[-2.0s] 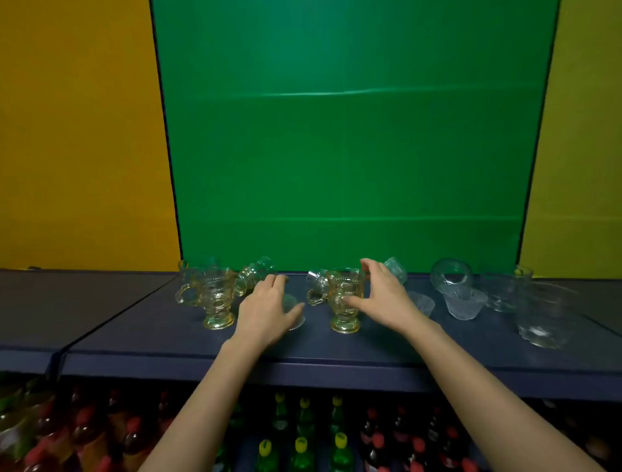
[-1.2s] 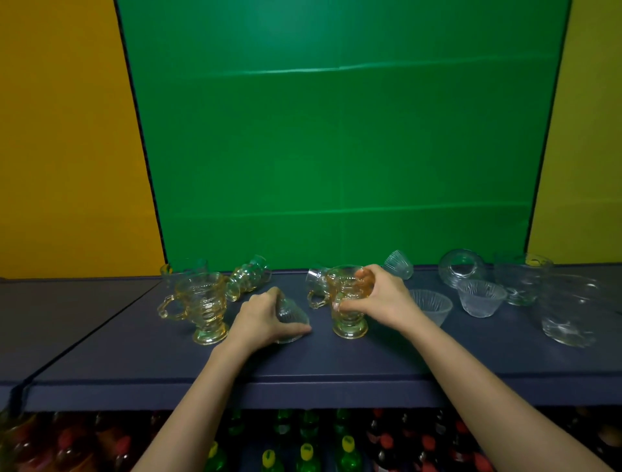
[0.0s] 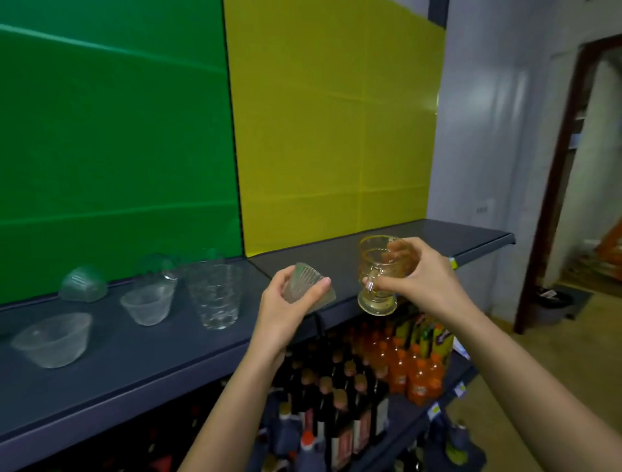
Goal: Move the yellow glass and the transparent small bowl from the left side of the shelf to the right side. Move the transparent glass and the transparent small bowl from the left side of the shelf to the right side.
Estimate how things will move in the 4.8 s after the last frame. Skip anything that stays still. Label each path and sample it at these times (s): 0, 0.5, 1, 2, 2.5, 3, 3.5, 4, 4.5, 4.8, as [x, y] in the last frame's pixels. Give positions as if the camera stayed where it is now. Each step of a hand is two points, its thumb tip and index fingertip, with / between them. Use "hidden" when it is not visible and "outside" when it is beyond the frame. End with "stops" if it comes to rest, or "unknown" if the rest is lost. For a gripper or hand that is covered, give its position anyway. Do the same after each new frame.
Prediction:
yellow footed glass mug: [379, 274] [424, 249] [421, 232] [408, 229] stops
small ribbed clear bowl: [309, 286] [374, 266] [381, 246] [374, 244] stops
clear dimpled glass tumbler: [216, 294] [216, 294] [216, 294] [216, 294] [216, 294] [216, 294] [216, 294] [222, 294] [202, 280] [194, 288]
left hand: [329, 282]/[312, 266] [396, 262]/[367, 244] [396, 243]/[371, 229] [387, 247]/[362, 233] [382, 242]/[373, 238] [330, 298]/[314, 294] [221, 379]/[202, 380] [103, 353]/[67, 337] [106, 333]/[22, 319] [91, 340]/[45, 317]
right hand: [366, 281]/[382, 248] [415, 252]/[422, 230] [415, 235]/[418, 221] [406, 230]/[399, 220] [417, 220]/[411, 214] [356, 262]/[346, 257] [256, 298]/[252, 262] [204, 305]/[225, 263] [179, 294]/[207, 249] [163, 304]/[207, 258]

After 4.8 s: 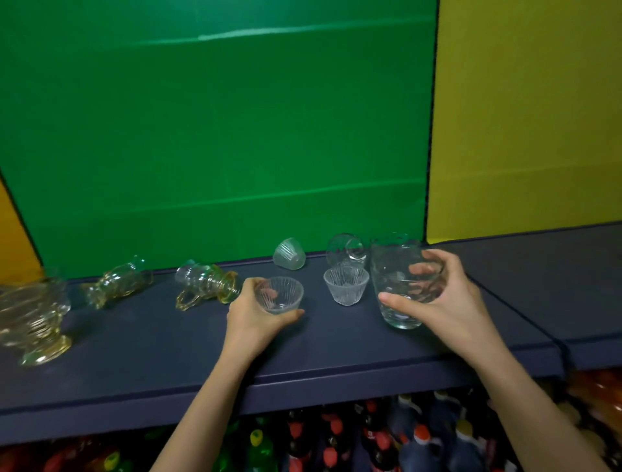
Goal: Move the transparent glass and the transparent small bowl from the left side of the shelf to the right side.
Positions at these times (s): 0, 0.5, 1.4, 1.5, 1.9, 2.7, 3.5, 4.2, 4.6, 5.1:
small ribbed clear bowl: [279, 295] [419, 276] outside outside outside stops
clear dimpled glass tumbler: [405, 284] [561, 304] outside outside outside outside outside stops
left hand: [304, 311]/[272, 282] [450, 303]/[414, 258] outside outside outside outside outside outside outside [427, 309]/[390, 284]
right hand: [377, 298]/[416, 250] [530, 314]/[587, 262] outside outside outside outside outside outside outside/[592, 314] [441, 263]/[431, 225]

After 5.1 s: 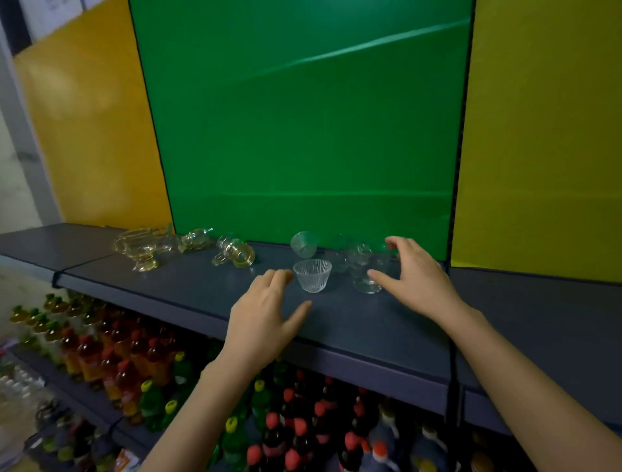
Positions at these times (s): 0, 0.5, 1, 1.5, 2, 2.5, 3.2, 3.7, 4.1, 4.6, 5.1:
small ribbed clear bowl: [312, 274] [316, 272] [319, 262] [458, 283] outside outside outside outside outside stops
clear dimpled glass tumbler: [369, 268] [367, 265] [367, 264] [571, 292] hidden hidden outside hidden hidden hidden hidden
left hand: [311, 296]/[294, 269] [326, 279]/[298, 243] [320, 277]/[312, 246] [466, 314]/[453, 260] outside outside outside outside unknown
right hand: [365, 269]/[384, 236] [341, 262]/[387, 232] [340, 255]/[389, 236] [499, 280]/outside unknown

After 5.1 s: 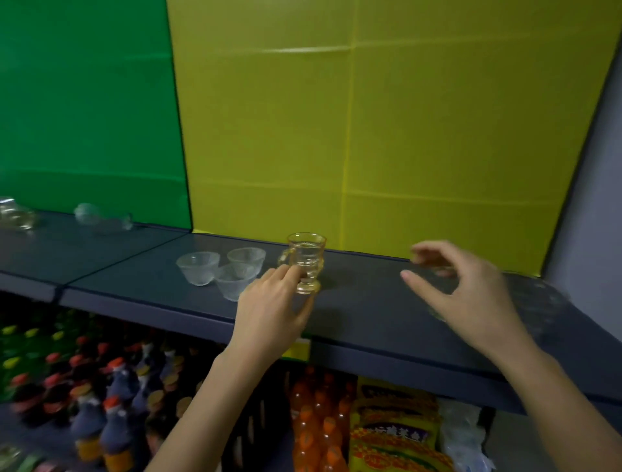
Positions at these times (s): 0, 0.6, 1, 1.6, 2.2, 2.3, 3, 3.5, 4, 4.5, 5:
small ribbed clear bowl: [87, 213] [87, 213] [87, 213] [87, 213] [87, 213] [87, 213] [94, 217] [55, 193] [65, 229] [150, 268] [162, 265]
clear dimpled glass tumbler: [115, 223] [115, 223] [115, 223] [115, 223] [112, 220] [108, 220] [112, 215] [103, 209] [112, 237] [190, 265] [247, 265]
left hand: [315, 292]/[302, 285] outside outside outside [52, 212]/[45, 213] [65, 210]/[60, 213] [91, 212]/[90, 209] [47, 201]/[46, 180] [35, 243]/[61, 208] [135, 278]/[142, 244] [137, 278]/[162, 239]
right hand: [400, 278]/[407, 252] [16, 307]/[27, 292] outside [92, 229]/[100, 196] [64, 224]/[94, 201] [57, 219]/[93, 201] [60, 214]/[99, 194] [48, 201]/[81, 188] [34, 226]/[89, 209] [108, 253]/[173, 234] [169, 254]/[239, 235]

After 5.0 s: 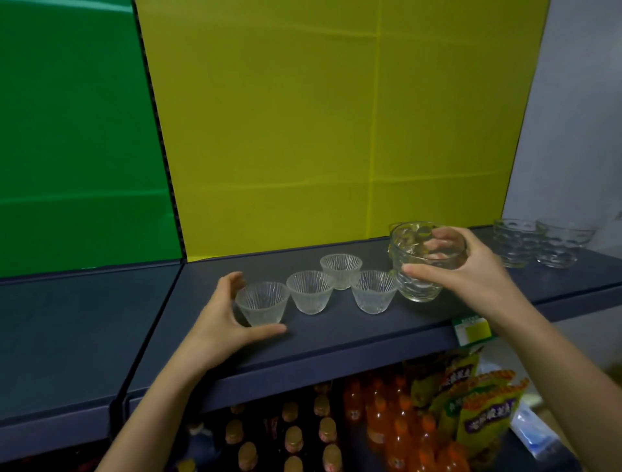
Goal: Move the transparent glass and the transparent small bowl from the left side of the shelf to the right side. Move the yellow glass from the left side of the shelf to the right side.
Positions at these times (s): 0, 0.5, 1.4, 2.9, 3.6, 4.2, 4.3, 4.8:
clear dimpled glass tumbler: [426, 264] [519, 247] [552, 257] hidden hidden hidden hidden hidden
left hand: [290, 325]/[249, 270] [408, 242]/[390, 236] [519, 249]/[499, 244] outside outside outside outside outside
right hand: [405, 271]/[422, 233] [513, 250]/[520, 217] [551, 253]/[549, 225] outside outside outside outside outside

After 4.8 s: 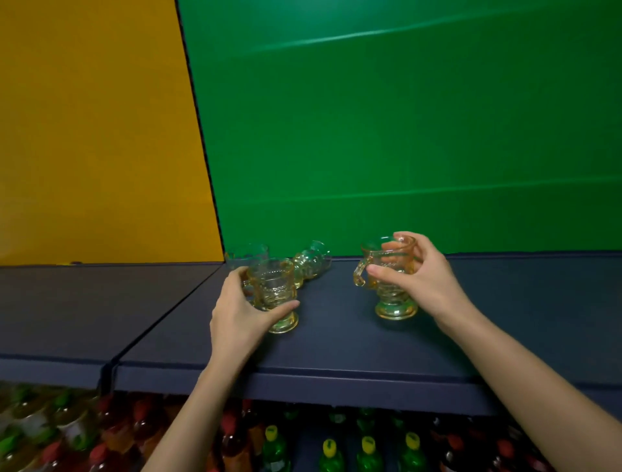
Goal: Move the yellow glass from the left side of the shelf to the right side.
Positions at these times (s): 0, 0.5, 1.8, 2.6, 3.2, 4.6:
yellow footed glass mug: [391, 277] [453, 298] hidden outside outside hidden
yellow footed glass mug: [275, 295] [308, 293] outside outside outside outside
left hand: [300, 302]/[253, 266] [331, 295]/[296, 268] outside outside outside outside
right hand: [364, 271]/[387, 236] [427, 293]/[453, 250] unknown

